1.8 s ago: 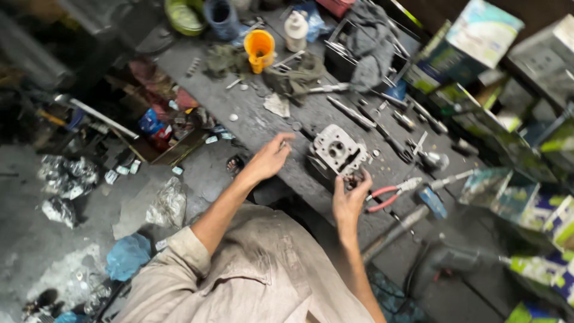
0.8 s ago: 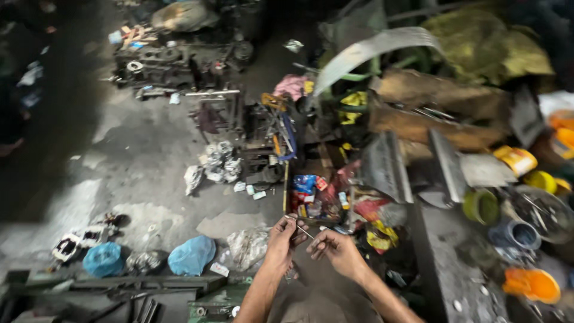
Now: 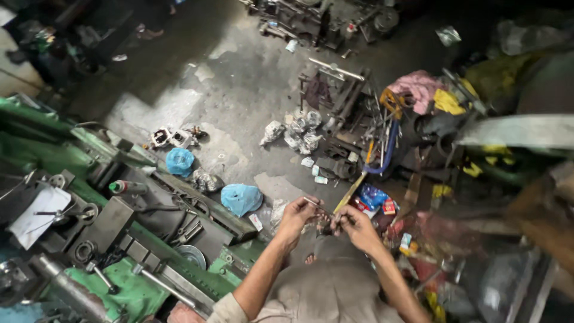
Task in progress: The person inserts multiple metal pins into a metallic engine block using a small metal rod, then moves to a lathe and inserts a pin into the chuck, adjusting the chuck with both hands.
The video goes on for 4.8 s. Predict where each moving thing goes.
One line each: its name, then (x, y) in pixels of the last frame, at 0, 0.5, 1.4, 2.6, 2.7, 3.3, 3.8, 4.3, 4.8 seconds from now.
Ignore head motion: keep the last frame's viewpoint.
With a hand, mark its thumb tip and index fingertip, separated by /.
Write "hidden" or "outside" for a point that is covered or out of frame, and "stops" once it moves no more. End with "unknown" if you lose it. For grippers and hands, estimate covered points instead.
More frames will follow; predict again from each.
short silver metal pin: (310, 201) (314, 163) (175, 106) outside outside outside outside hidden hidden
thin metal rod: (328, 214) (331, 167) (180, 82) outside outside outside outside outside outside
left hand: (313, 203)/(319, 203) (317, 166)/(322, 163) (181, 107)/(178, 102) outside outside outside outside outside outside
right hand: (340, 217)/(338, 220) (341, 175)/(339, 176) (192, 75)/(189, 74) outside outside outside outside outside outside

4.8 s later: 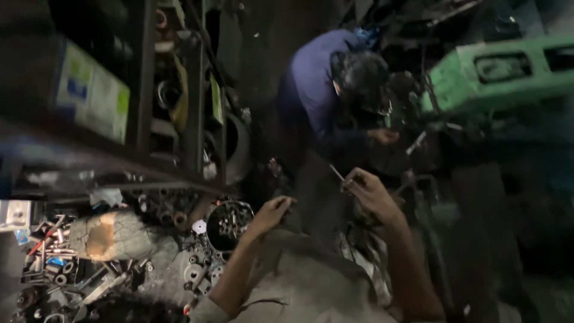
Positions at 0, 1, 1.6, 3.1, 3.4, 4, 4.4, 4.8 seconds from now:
thin metal rod: (338, 174) (247, 18) hidden outside outside outside outside outside
left hand: (291, 197)/(297, 199) (249, 70)/(252, 72) outside outside outside outside outside outside
right hand: (345, 180)/(346, 184) (250, 14)/(248, 23) outside outside outside outside outside outside

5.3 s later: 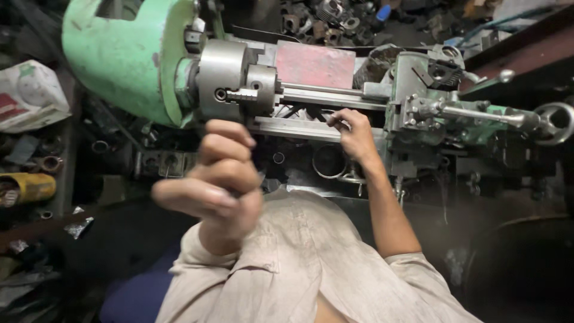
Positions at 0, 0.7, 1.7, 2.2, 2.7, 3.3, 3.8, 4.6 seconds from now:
T-handle chuck key: hidden hidden hidden hidden hidden (257, 182) (257, 178) (287, 165)
grey angular metal piece: (249, 186) (249, 186) (249, 186) (249, 186) (271, 188) hidden hidden hidden
left hand: (240, 189)/(220, 187) (295, 196)/(302, 181) (254, 166)/(253, 150) (272, 179)/(267, 174) (274, 198)/(271, 176) (228, 180)/(215, 153) (262, 179)/(252, 176) (289, 173)/(281, 167)
right hand: (335, 124)/(329, 119) (302, 146)/(299, 141) (321, 174)/(318, 180) (322, 168)/(319, 175) (314, 166)/(312, 173) (317, 171)/(313, 177) (308, 168)/(305, 173) (301, 170)/(305, 170)

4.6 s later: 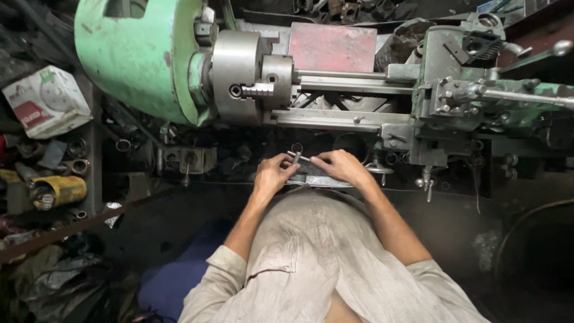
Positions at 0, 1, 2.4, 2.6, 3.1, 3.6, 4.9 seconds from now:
T-handle chuck key: (298, 157) (277, 82) (276, 48) (277, 50) (275, 46) (278, 75) (243, 62)
left hand: (300, 165)/(292, 159) (262, 95)/(266, 83) (278, 60)/(276, 48) (279, 62)/(277, 50) (277, 62)/(273, 53) (286, 93)/(286, 80) (261, 93)/(279, 76)
right hand: (313, 161)/(318, 161) (371, 120)/(370, 104) (308, 97)/(308, 89) (307, 89)/(305, 81) (302, 91)/(301, 87) (301, 95)/(300, 86) (299, 95)/(299, 84)

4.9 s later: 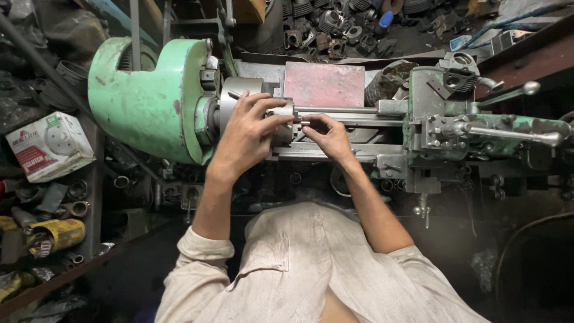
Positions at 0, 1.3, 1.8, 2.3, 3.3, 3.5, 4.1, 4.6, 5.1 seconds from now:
T-handle chuck key: (260, 108) (275, 116) (256, 110) (260, 109) (251, 161) (251, 158) (265, 170) (271, 161) (308, 178)
left hand: (272, 131)/(290, 117) (287, 120)/(286, 110) (301, 128)/(290, 130) (291, 127)/(279, 96) (242, 144)/(234, 136) (244, 134)/(236, 121) (264, 133)/(264, 130) (263, 124)/(264, 119) (213, 180)/(209, 175)
right hand: (303, 129)/(303, 119) (305, 128)/(304, 122) (307, 123)/(308, 113) (310, 116)/(310, 110) (256, 171)/(250, 157) (262, 174)/(257, 163) (268, 176)/(262, 166) (269, 172)/(271, 154) (313, 183)/(312, 179)

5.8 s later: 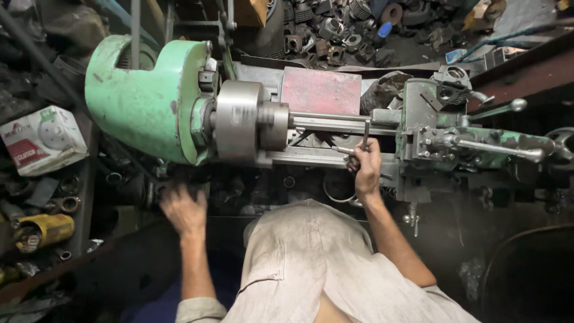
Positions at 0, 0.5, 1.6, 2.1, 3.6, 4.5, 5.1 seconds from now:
T-handle chuck key: (362, 146) (372, 155) (349, 138) (336, 101) (346, 130) (341, 136) (325, 114)
left hand: (201, 187)/(179, 173) (221, 110)/(218, 94) (243, 162)/(232, 165) (236, 171)/(226, 171) (218, 180)/(216, 181) (228, 127)/(220, 126) (218, 180)/(210, 178)
right hand: (358, 149)/(359, 149) (368, 154)/(371, 159) (340, 142)/(347, 143) (330, 112)/(337, 109) (343, 140)/(349, 133) (340, 147)/(345, 140) (323, 127)/(326, 120)

